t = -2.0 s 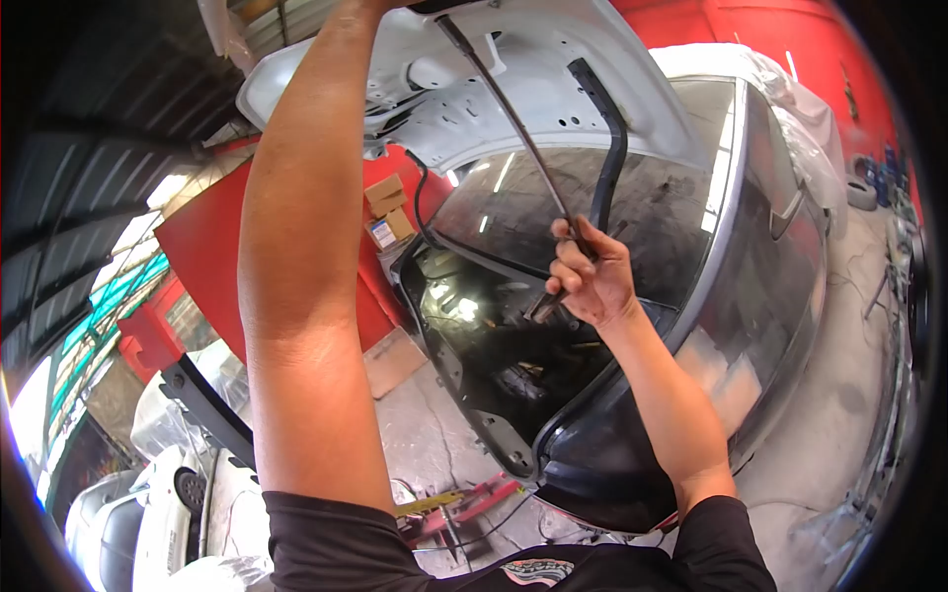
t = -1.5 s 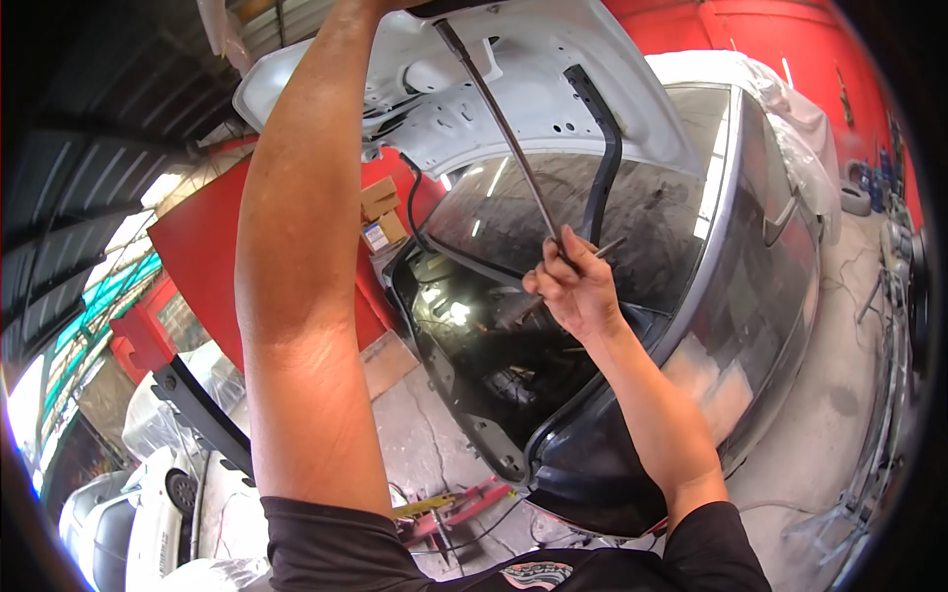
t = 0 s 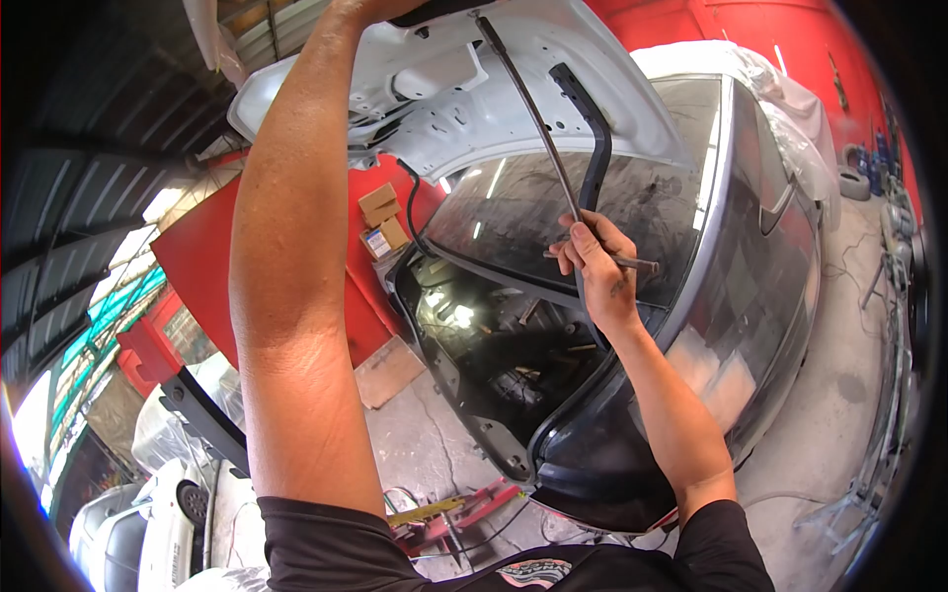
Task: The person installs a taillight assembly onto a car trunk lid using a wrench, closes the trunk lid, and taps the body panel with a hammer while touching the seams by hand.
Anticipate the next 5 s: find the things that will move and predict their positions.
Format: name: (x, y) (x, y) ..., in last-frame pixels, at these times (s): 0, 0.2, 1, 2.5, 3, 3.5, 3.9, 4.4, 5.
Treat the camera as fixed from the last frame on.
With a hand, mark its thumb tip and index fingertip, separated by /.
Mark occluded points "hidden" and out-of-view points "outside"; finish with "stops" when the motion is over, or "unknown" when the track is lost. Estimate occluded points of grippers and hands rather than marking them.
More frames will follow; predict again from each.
metal T-handle socket wrench: (554, 154) (554, 151) (559, 149) (520, 169) (631, 18) (600, 10) (592, 18) (474, 193) (501, 285)
white car trunk lid: (456, 86) (456, 86) (456, 87) (457, 91) (449, 89) (448, 93) (439, 103) (374, 259) (399, 319)
red and black taillight assembly: (437, 10) (437, 10) (430, 14) (427, 14) (455, 7) (461, 11) (437, 37) (374, 340) (403, 386)
left hand: outside outside outside outside outside outside (429, 18)/(433, 0) (393, 337)/(368, 294) (414, 379)/(393, 343)
right hand: (578, 220)/(560, 218) (581, 219)/(561, 217) (603, 202)/(570, 206) (564, 249)/(552, 253) (623, 26)/(634, 23) (605, 25)/(609, 11) (606, 42)/(605, 26) (477, 209)/(495, 195) (494, 279)/(505, 272)

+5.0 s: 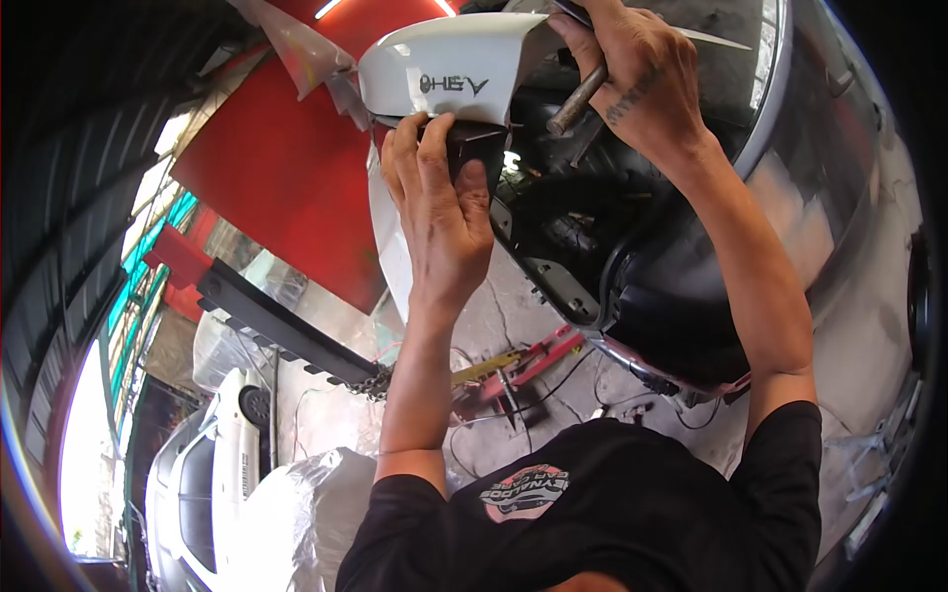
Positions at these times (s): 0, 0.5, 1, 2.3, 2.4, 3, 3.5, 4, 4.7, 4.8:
metal T-handle socket wrench: (581, 21) (575, 96) (580, 40) (554, 12) outside hidden (642, 14) outside outside outside
white car trunk lid: (452, 71) (431, 91) (464, 80) (451, 6) outside outside outside outside outside outside
red and black taillight assembly: (462, 155) (424, 194) (472, 182) (427, 99) (426, 68) (411, 17) outside outside hidden hidden
left hand: (475, 156)/(445, 112) (414, 322)/(350, 229) (474, 154)/(411, 78) (448, 77)/(414, 69) (446, 49)/(407, 47) (424, 57)/outside outside unknown
right hand: (571, 15)/(584, 5) (567, 23)/(579, 17) (572, 36)/(585, 31) outside outside unknown

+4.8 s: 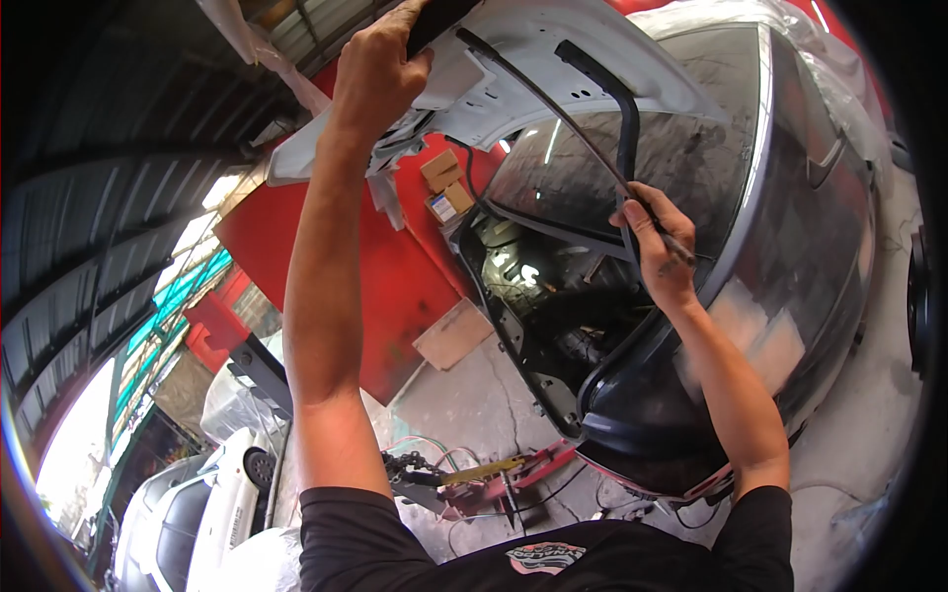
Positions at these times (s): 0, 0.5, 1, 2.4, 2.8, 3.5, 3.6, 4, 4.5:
metal T-handle socket wrench: (584, 133) (564, 119) (567, 106) (678, 92) outside (522, 117) (522, 131) (525, 168) (527, 219)
white car trunk lid: (481, 83) (486, 79) (483, 74) (490, 54) (476, 93) (425, 182) (426, 186) (432, 222) (441, 228)
red and black taillight assembly: (436, 18) (440, 4) outside outside (425, 50) (424, 250) (422, 254) (417, 300) (431, 301)
left hand: (423, 43)/outside (423, 25)/outside (421, 11)/outside outside (412, 78)/(405, 23) (422, 246)/(422, 200) (429, 250)/(421, 202) (418, 303)/(378, 242) (436, 277)/(418, 225)
right hand: (629, 198)/(624, 185) (602, 196)/(598, 184) (597, 184)/(608, 166) (675, 140)/(670, 160) outside (540, 138)/(529, 135) (522, 131)/(523, 136) (510, 171)/(520, 172) (501, 173)/(519, 189)

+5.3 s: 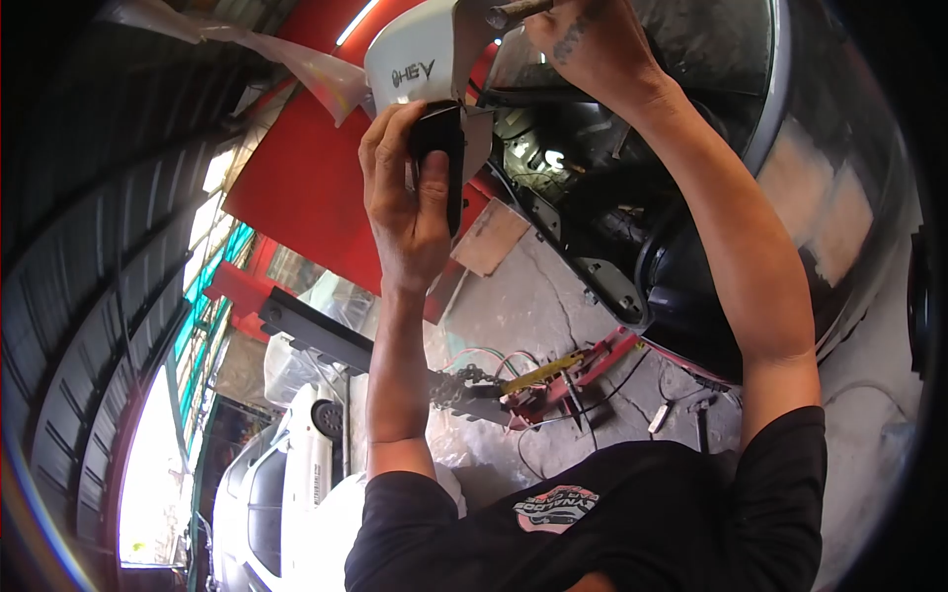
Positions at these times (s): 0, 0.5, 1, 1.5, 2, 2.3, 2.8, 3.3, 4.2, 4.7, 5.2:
metal T-handle socket wrench: (518, 10) outside outside outside outside outside outside (623, 11) outside outside outside
white car trunk lid: (427, 62) (430, 55) (408, 56) (384, 51) (376, 73) (377, 65) outside outside outside stops
red and black taillight assembly: (432, 155) (432, 147) (421, 160) (405, 160) (419, 172) (414, 167) (358, 61) outside outside outside hidden
left hand: (430, 150)/(417, 105) (434, 132)/(419, 87) (441, 212)/(395, 154) (421, 220)/(373, 157) (448, 238)/(407, 186) (448, 238)/(406, 197) (347, 142)/(324, 83) outside outside outside unknown
right hand: outside outside outside outside outside outside outside (698, 104)/(681, 82) outside outside/(580, 12) (615, 9)/outside

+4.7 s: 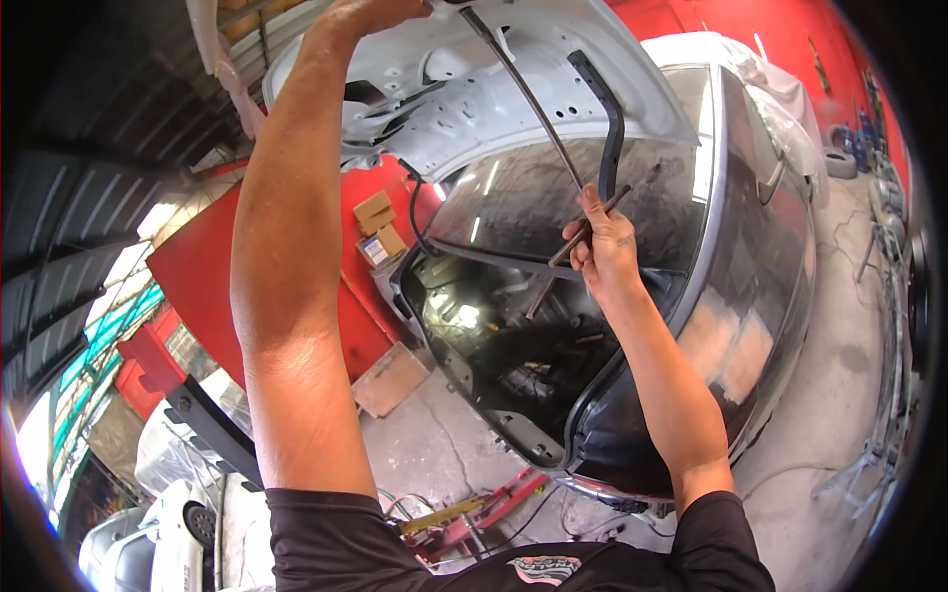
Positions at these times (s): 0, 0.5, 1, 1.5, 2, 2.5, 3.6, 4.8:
metal T-handle socket wrench: (547, 124) (552, 132) (541, 136) (543, 128) (541, 123) (601, 112) (596, 97) (585, 110)
right hand: (583, 190)/(571, 205) (604, 212)/(604, 192) (571, 221)/(590, 186) (571, 193)/(563, 207) (581, 190)/(568, 212) (627, 174)/(626, 179) (625, 158)/(624, 169) (632, 155)/(630, 184)

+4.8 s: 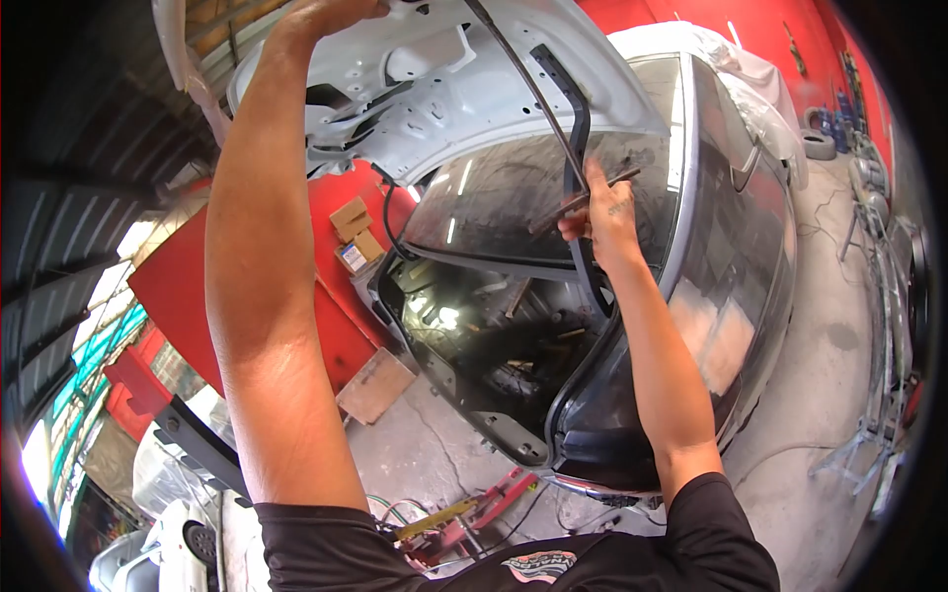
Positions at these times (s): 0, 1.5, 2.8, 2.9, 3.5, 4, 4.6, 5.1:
metal T-handle socket wrench: (545, 107) (542, 90) (644, 159) (658, 172) (503, 244) (582, 381) (614, 572) outside
white car trunk lid: (441, 89) (442, 90) (421, 193) (419, 203) (441, 320) (461, 338) (482, 364) (487, 376)
right hand: (595, 150)/(596, 179) (571, 159)/(572, 140) unknown

